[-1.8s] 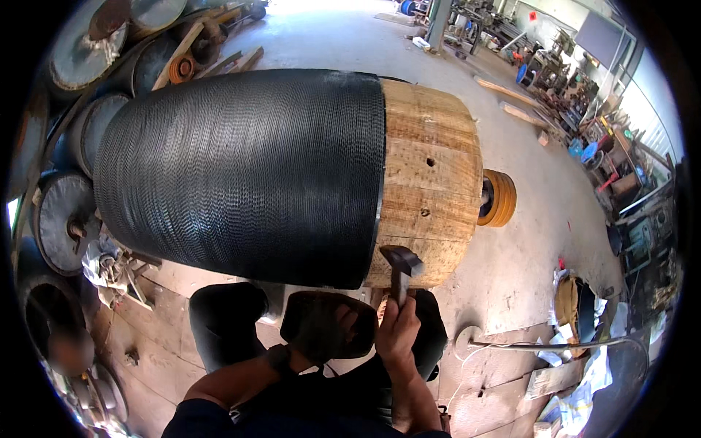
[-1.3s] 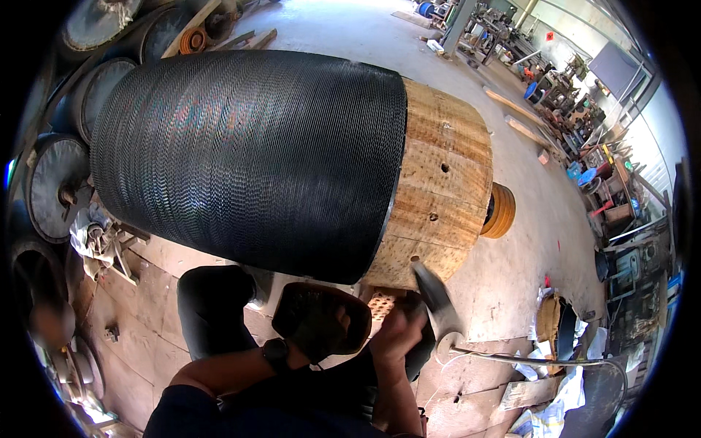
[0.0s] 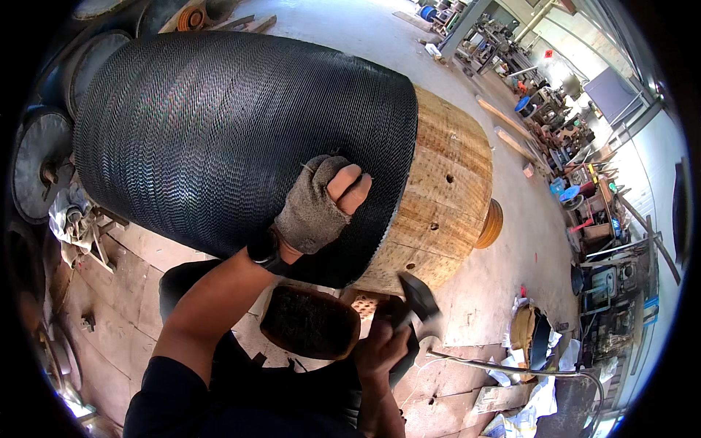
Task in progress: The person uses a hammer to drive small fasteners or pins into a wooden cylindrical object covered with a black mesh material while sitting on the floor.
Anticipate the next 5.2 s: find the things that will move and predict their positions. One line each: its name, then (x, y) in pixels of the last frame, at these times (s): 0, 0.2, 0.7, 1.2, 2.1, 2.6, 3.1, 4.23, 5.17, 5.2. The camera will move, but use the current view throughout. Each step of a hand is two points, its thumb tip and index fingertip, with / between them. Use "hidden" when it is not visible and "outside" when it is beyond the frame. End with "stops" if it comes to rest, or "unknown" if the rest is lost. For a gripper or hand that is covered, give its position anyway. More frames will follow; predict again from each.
hammer: (412, 307) (398, 275) (432, 330) (381, 283) (384, 280) (421, 315) (415, 292) (393, 277) (382, 286) (382, 286)
left hand: (351, 195)/(370, 178) (349, 190)/(366, 173) (350, 173)/(372, 155) (365, 260)/(382, 239) (369, 270)/(382, 232) (333, 341)/(331, 333) (340, 342)/(337, 328) (342, 199)/(358, 185) (340, 155)/(363, 143) (343, 167)/(364, 154)
right hand: (385, 319)/(381, 320) (382, 305)/(382, 307) (392, 312)/(393, 309) (367, 311)/(374, 311) (376, 314)/(385, 313) (386, 323)/(387, 320) (389, 322)/(386, 324) (378, 310)/(383, 311) (369, 314)/(376, 318) (370, 314)/(376, 318)

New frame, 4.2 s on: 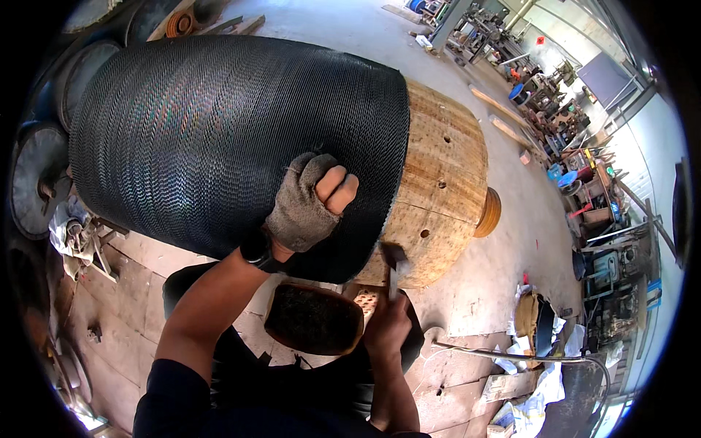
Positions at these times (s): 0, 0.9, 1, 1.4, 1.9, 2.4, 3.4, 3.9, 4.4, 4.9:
hammer: (393, 269) (383, 279) (383, 279) (382, 278) (385, 270) (386, 268) (384, 270) (395, 275) (429, 329) (386, 271)
left hand: (338, 194)/(352, 180) (334, 151)/(354, 138) (337, 162)/(357, 149) (363, 254)/(377, 235) (366, 247)/(382, 221) (374, 250)/(386, 216) (349, 337)/(346, 329) (345, 320)/(341, 311) (340, 194)/(364, 178) (343, 192)/(361, 180)

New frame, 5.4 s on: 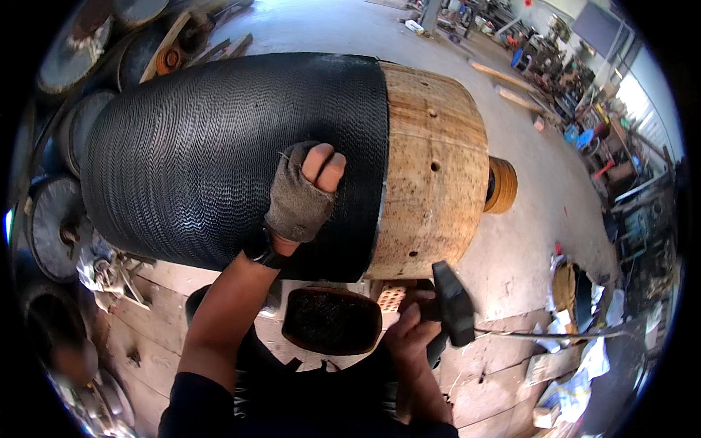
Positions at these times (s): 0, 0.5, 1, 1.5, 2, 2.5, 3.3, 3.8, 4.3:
hammer: (446, 307) (401, 269) (399, 266) (402, 255) (448, 302) (405, 254) (411, 273) (448, 309) (401, 266)
left hand: (332, 170)/(344, 155) (368, 247)/(376, 223) (372, 243)/(380, 205) (379, 247)/(386, 211) (369, 336)/(368, 323) (374, 332)/(373, 319) (341, 207)/(354, 187) (340, 199)/(351, 184) (358, 231)/(374, 215)

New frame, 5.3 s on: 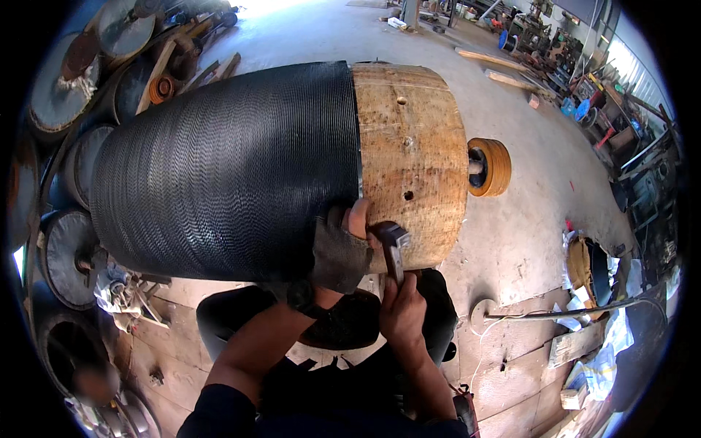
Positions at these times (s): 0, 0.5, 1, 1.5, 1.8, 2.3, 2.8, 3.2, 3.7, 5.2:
hammer: (391, 249) (430, 270) (391, 248) (406, 263) (401, 252) (434, 278) (395, 250) (392, 259) (395, 254) (414, 260)
left hand: (367, 237)/(363, 201) (372, 324)/(369, 313) (378, 326)/(375, 318) (358, 289)/(357, 269) (321, 207)/(326, 191) (321, 200)/(326, 185) (305, 174)/(314, 159) (353, 242)/(358, 224) (365, 236)/(366, 201) (379, 330)/(378, 321)

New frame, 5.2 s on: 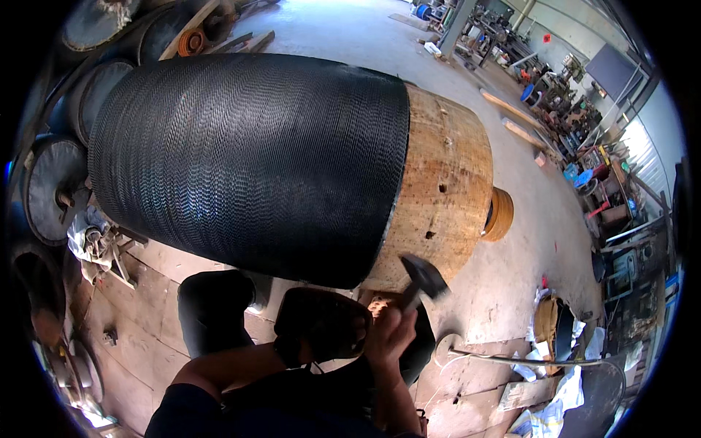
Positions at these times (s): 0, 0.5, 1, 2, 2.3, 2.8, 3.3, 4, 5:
hammer: (417, 286) (412, 277) (421, 287) (395, 277) (395, 274) (405, 280) (394, 275) (407, 276) (404, 278)
left hand: (365, 344)/(366, 335) (350, 272)/(355, 255) (346, 208)/(359, 194) (368, 256)/(386, 239) (376, 254)/(389, 226) (380, 253)/(384, 216) (316, 353)/(323, 342) (330, 338)/(334, 328) (341, 219)/(352, 202)

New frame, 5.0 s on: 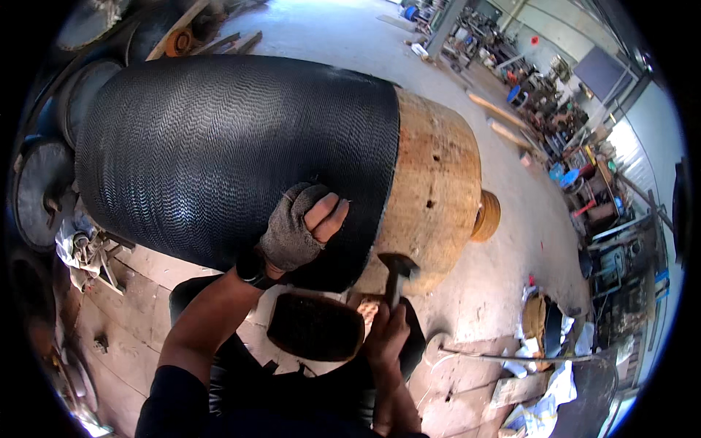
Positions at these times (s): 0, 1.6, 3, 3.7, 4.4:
hammer: (395, 276) (388, 270) (412, 271) (398, 267) (414, 267)
left hand: (332, 219)/(344, 203) (367, 242)/(383, 215) (352, 343)/(354, 337) (352, 339)/(357, 326) (334, 202)/(354, 187)

